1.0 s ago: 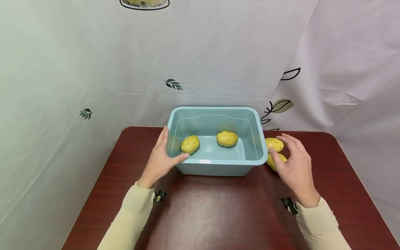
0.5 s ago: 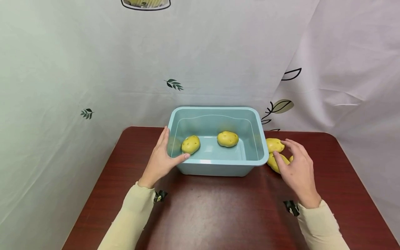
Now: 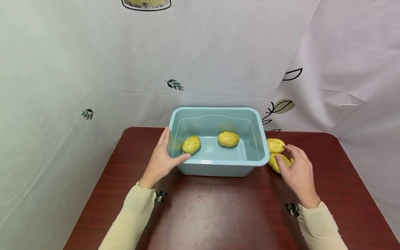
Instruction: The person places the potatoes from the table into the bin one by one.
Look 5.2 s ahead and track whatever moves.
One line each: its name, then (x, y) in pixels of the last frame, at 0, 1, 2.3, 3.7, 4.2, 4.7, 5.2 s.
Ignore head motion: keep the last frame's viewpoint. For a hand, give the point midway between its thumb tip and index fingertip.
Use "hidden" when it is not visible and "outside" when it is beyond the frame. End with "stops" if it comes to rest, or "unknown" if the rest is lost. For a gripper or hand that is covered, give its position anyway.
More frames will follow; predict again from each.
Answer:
right hand: (280, 153) (279, 160) stops

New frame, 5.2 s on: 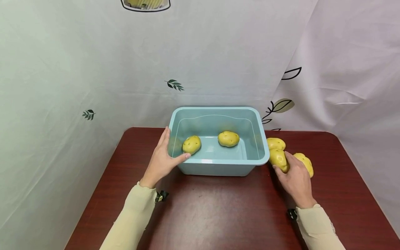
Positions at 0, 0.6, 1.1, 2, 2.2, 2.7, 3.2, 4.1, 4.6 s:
yellow oblong potato: (279, 160) (279, 157) (281, 155) (284, 151) (285, 149) (285, 148) (283, 145) (274, 143) (267, 141)
right hand: (279, 161) (281, 159) (283, 157) (287, 152) (288, 150) (288, 149) (287, 146) (277, 143) (270, 141)

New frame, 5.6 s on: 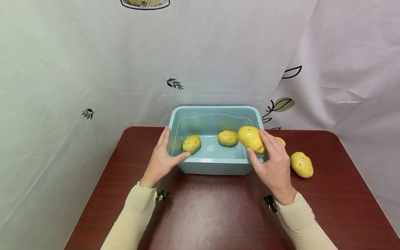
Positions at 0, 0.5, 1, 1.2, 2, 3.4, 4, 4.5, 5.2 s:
yellow oblong potato: (252, 140) (246, 140) (242, 143) (241, 143) (240, 155) stops
right hand: (253, 141) (247, 141) (242, 143) (242, 144) (242, 147) (270, 144) (280, 143) (283, 148) (289, 153)

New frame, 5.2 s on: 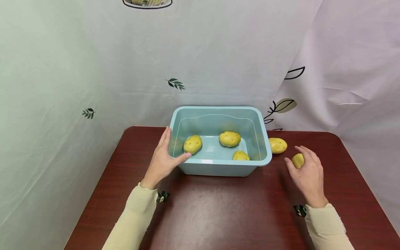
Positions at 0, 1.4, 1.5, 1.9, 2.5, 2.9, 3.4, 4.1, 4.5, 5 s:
right hand: (291, 154) (304, 163) (304, 164) (304, 165) (305, 167) (305, 168) (305, 166) (305, 163) (306, 159) (305, 155)

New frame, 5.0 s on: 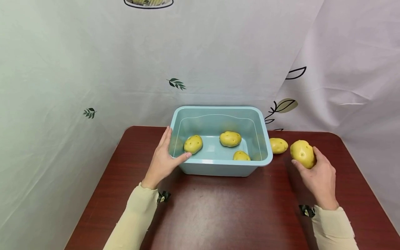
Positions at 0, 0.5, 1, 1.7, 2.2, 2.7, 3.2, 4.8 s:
plump yellow potato: (302, 153) (301, 151) (299, 149) (293, 143) (289, 141) (283, 139) (276, 137) (254, 134)
right hand: (306, 155) (304, 152) (302, 149) (295, 144) (290, 142) (285, 140) (277, 138) (255, 136)

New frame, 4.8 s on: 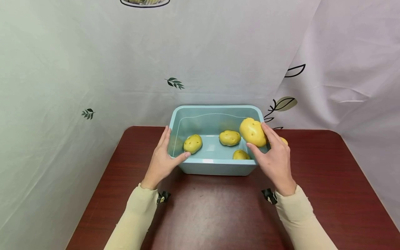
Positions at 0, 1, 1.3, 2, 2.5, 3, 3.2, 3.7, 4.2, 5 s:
plump yellow potato: (253, 133) (250, 133) (243, 147) stops
right hand: (254, 135) (250, 136) (251, 136) (265, 133) (273, 134) (279, 135) (279, 137) (281, 140) (279, 143) (275, 145)

